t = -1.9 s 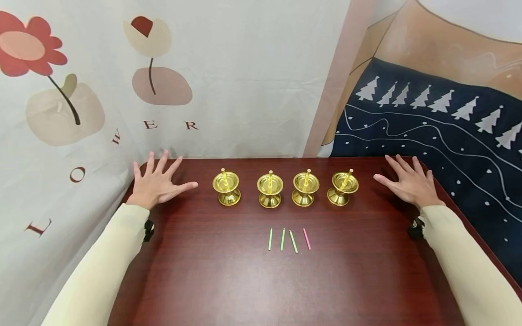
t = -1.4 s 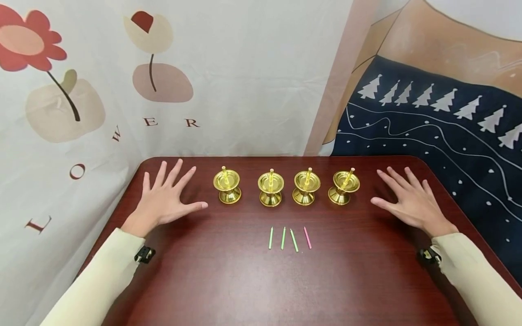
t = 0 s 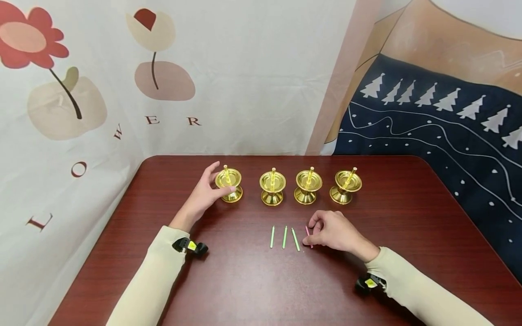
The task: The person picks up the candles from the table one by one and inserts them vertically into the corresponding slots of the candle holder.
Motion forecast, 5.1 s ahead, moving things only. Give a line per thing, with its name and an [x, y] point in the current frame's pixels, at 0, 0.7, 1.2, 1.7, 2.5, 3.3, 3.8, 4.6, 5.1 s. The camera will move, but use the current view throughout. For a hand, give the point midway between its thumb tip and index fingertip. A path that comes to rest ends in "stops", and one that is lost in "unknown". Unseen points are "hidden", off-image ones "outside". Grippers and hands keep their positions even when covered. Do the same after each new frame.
pink candle: [309, 236] [308, 235] [306, 235] [303, 227] [257, 198] [232, 165] [230, 165] stops
left hand: [218, 175] [222, 177] [223, 177] [223, 177] [228, 184] stops
right hand: [300, 236] [305, 236] [305, 237] [299, 232] [248, 200] [225, 166] [222, 166] stops

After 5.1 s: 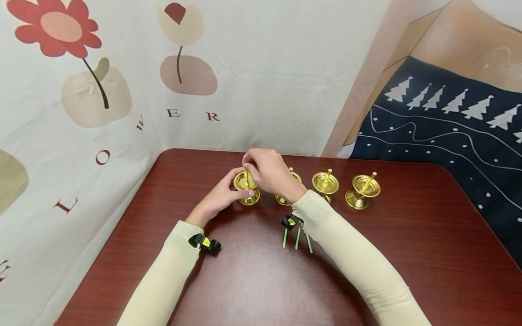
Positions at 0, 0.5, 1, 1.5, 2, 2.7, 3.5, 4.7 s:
green candle: [309, 242] [309, 242] [309, 242] [309, 242] [309, 241] [309, 238] [309, 236] [299, 170]
left hand: [244, 181] [244, 180] [243, 179] [218, 152] [273, 181] [277, 179] [279, 180] [281, 181]
right hand: [237, 164] [261, 178] [303, 211] [302, 236] [300, 242] [303, 242] [308, 240] [290, 171]

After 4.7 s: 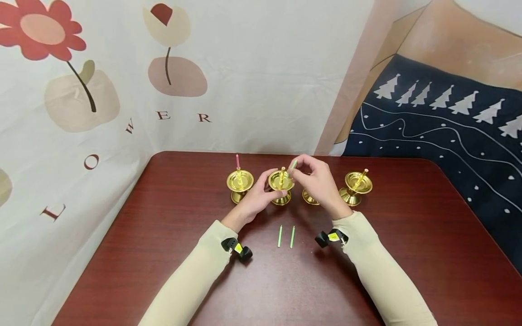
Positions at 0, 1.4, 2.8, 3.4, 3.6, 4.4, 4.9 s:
green candle: [292, 169] [284, 160] [273, 159] stops
green candle: [292, 236] [292, 236] [296, 236] [311, 234] [315, 235] [333, 205] [333, 176]
left hand: [274, 181] [275, 181] [263, 182] [271, 206] [288, 203] [310, 178] [310, 179]
right hand: [283, 171] [277, 163] [289, 240] [308, 237] [315, 237] [327, 207] [325, 175]

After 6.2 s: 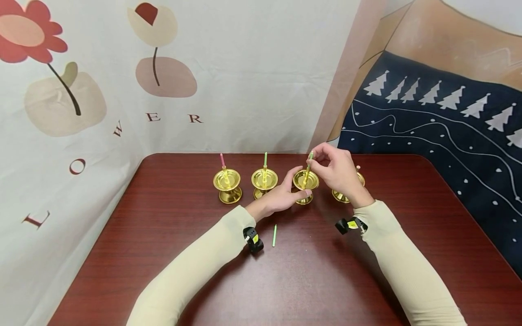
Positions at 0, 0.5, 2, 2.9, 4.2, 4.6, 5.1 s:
green candle: [275, 235] [275, 235] [275, 235] [275, 235] [275, 235] [274, 236] [287, 235]
right hand: [303, 160] [303, 162] [304, 157] [303, 157] [288, 218] [268, 237] [285, 238]

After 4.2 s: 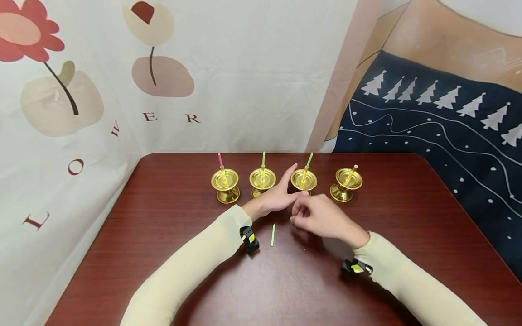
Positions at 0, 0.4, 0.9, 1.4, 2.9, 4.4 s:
green candle: [272, 235] [273, 235] [286, 234] [319, 230] [355, 171] [347, 157]
left hand: [294, 178] [293, 180] [292, 181] [288, 194] [327, 177] [330, 174]
right hand: [286, 217] [266, 237] [283, 237] [320, 232] [347, 175] [339, 158]

